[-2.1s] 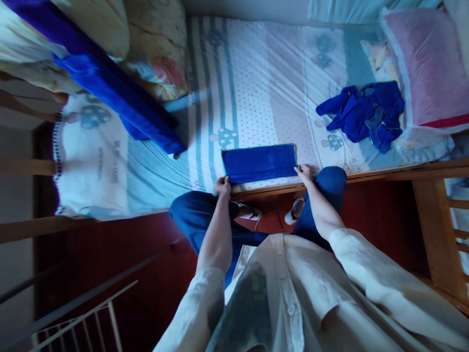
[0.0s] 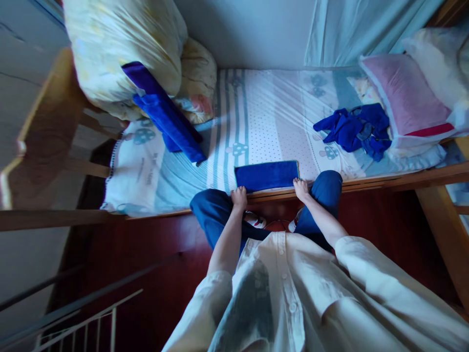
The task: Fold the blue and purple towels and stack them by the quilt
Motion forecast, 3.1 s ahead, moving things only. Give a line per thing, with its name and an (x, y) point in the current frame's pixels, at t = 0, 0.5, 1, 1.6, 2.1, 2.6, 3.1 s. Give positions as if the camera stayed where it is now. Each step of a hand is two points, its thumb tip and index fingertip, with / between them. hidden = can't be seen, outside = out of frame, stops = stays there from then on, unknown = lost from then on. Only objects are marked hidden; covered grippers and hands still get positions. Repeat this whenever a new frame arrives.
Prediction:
left hand: (242, 191)/(246, 187) (239, 187)/(240, 183) (236, 180)/(237, 183) (236, 182)/(237, 184) (244, 182)/(241, 175) (242, 183)/(242, 175) (240, 195)/(244, 186)
right hand: (296, 184)/(291, 179) (296, 177)/(294, 174) (295, 171)/(297, 175) (293, 171)/(296, 174) (296, 175)/(294, 169) (292, 176)/(288, 168) (296, 183)/(291, 180)

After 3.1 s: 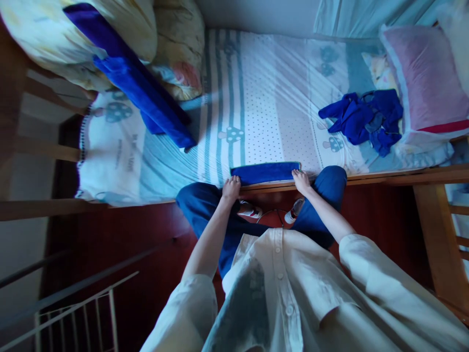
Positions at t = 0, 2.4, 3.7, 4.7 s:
blue towel with green trim: (266, 173) (265, 162) (118, 118) (117, 93)
left hand: (235, 187)/(239, 176) (241, 156)/(237, 154) (177, 158)/(154, 152) (166, 131)/(150, 120)
right hand: (296, 177)/(290, 172) (288, 161)/(294, 150) unknown

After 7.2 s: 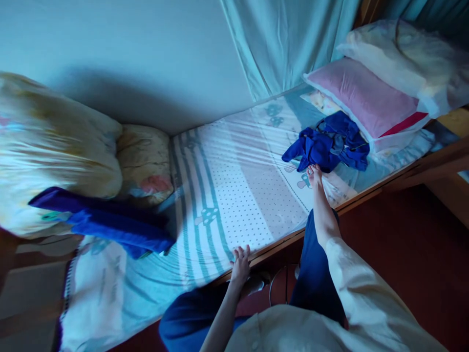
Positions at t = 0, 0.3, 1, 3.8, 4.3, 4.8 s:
long plain blue towel: (318, 152) (324, 147) (292, 244) outside outside (226, 340)
left hand: (247, 261)/(248, 246) (250, 260)/(253, 244) (264, 254)/(257, 232) unknown
right hand: (312, 165)/(315, 164) (327, 148)/(330, 139) (304, 239)/(304, 220) (332, 252)/(328, 248) (369, 270)/(365, 258) (343, 223)/(344, 222)

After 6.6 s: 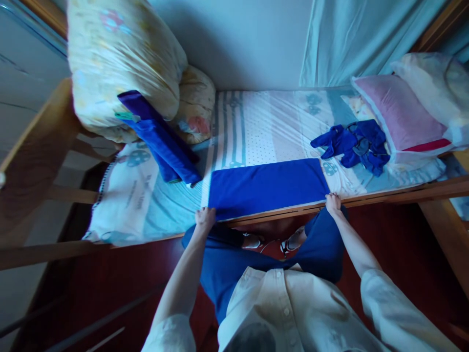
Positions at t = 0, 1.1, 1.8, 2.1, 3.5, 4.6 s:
long plain blue towel: (268, 188) (256, 179) stops
left hand: (212, 212)/(215, 214) (244, 199)/(239, 189) (244, 201)/(239, 191) (245, 201)/(239, 191) (244, 200)/(240, 189) (270, 183)/(271, 175)
right hand: (329, 200)/(325, 199) (255, 196)/(248, 191) (307, 182)/(308, 174) (310, 180)/(313, 172) (265, 188)/(269, 178) (266, 189)/(268, 180)

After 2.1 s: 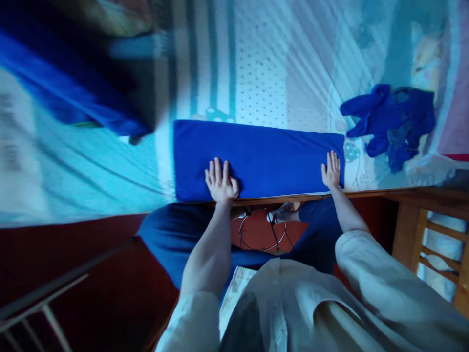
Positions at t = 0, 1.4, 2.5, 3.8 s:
left hand: (234, 178)/(225, 160) (233, 176)/(226, 159) (273, 160)/(275, 146) (256, 166)/(249, 151)
right hand: (323, 163)/(328, 153) (264, 165)/(271, 150) (265, 165)/(269, 152) (261, 169)/(264, 154)

